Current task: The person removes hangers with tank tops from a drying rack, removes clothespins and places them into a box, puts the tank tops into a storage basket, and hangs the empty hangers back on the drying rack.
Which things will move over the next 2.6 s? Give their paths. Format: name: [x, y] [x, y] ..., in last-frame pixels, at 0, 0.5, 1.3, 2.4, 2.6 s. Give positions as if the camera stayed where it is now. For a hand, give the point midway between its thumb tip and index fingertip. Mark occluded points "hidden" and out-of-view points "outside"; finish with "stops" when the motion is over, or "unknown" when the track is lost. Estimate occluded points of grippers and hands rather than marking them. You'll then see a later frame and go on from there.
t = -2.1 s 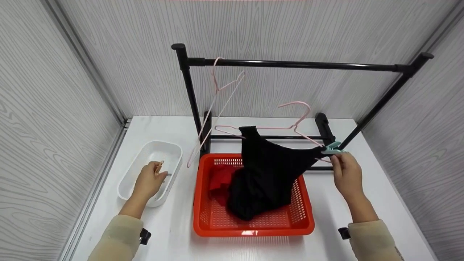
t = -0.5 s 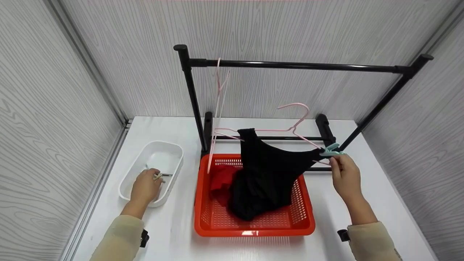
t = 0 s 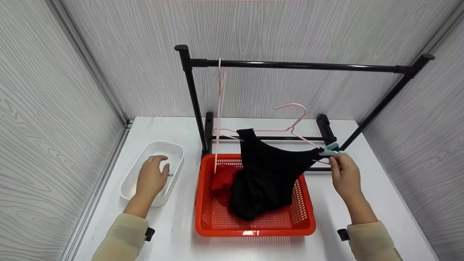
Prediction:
black tank top: [268, 174] [268, 174] [266, 174] [271, 189] [278, 192]
left hand: [166, 158] [183, 143] [247, 127] [321, 142] [322, 145]

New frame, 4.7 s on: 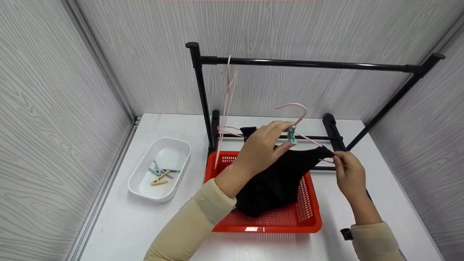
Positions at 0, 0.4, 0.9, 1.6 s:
pink wire hanger: [297, 131] [282, 133] stops
black tank top: [275, 181] [274, 172] stops
teal clothespin: [291, 136] [256, 121] [202, 119] [163, 137]
left hand: [290, 130] [253, 117] [200, 114] [163, 132]

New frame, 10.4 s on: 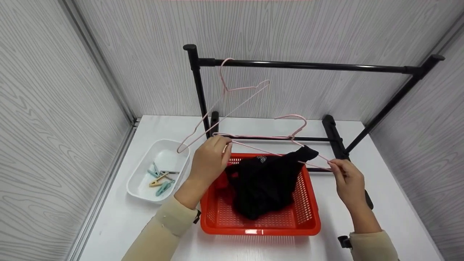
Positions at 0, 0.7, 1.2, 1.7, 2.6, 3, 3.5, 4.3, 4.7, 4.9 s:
pink wire hanger: [276, 144] [274, 147] [272, 146] [272, 147] [265, 146] [263, 139] [264, 138] [264, 141] [265, 144] [268, 146]
left hand: [227, 139] [235, 138] [233, 139] [232, 141] [219, 142] [214, 138] [216, 138] [216, 141] [218, 142] [220, 143]
right hand: [327, 161] [323, 161] [322, 152] [309, 149] [335, 157] [325, 161] [292, 175] [294, 175] [314, 153] [315, 149]

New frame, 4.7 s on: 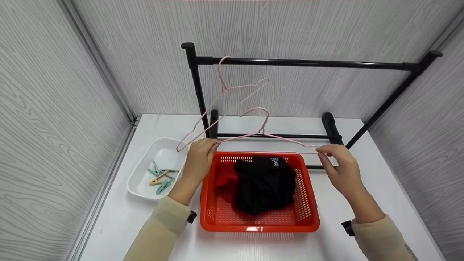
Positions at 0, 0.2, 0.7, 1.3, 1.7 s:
pink wire hanger: [264, 141] [266, 143] [269, 146] [274, 145] [275, 145]
left hand: [217, 140] [219, 141] [221, 142] [227, 139] [213, 95]
right hand: [313, 150] [314, 146] [314, 150] [324, 149] [325, 148]

